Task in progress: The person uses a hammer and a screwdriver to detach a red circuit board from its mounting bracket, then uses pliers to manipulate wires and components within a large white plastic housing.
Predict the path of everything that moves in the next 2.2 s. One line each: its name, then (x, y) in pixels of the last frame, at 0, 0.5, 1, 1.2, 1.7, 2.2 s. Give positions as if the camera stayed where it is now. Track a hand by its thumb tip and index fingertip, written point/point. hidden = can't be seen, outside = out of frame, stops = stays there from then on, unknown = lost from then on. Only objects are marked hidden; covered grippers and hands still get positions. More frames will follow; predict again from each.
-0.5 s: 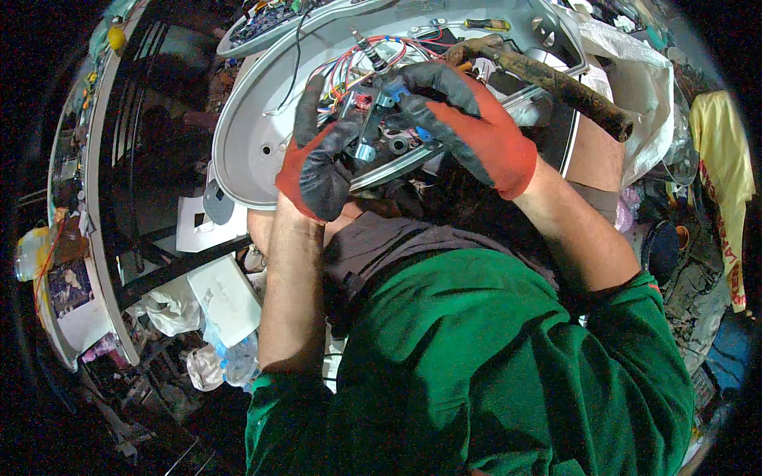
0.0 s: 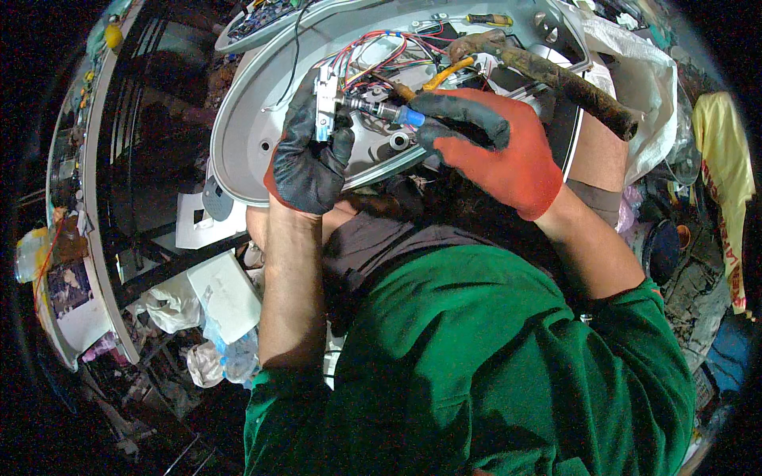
metal bracket with red circuit board: (326, 105) (331, 109) (332, 110) (338, 115) (333, 113) (327, 112)
blue-handled screwdriver: (405, 115) (409, 133) (417, 138) (429, 144) (424, 144) (420, 140)
left hand: (293, 117)/(313, 93) (314, 114)/(307, 81) (326, 120)/(304, 81) (340, 116)/(299, 82) (337, 115)/(309, 92) (334, 117)/(303, 92)
right hand: (439, 145)/(430, 104) (443, 160)/(437, 121) (452, 161)/(443, 128) (465, 154)/(458, 130) (454, 169)/(450, 129) (452, 174)/(446, 132)

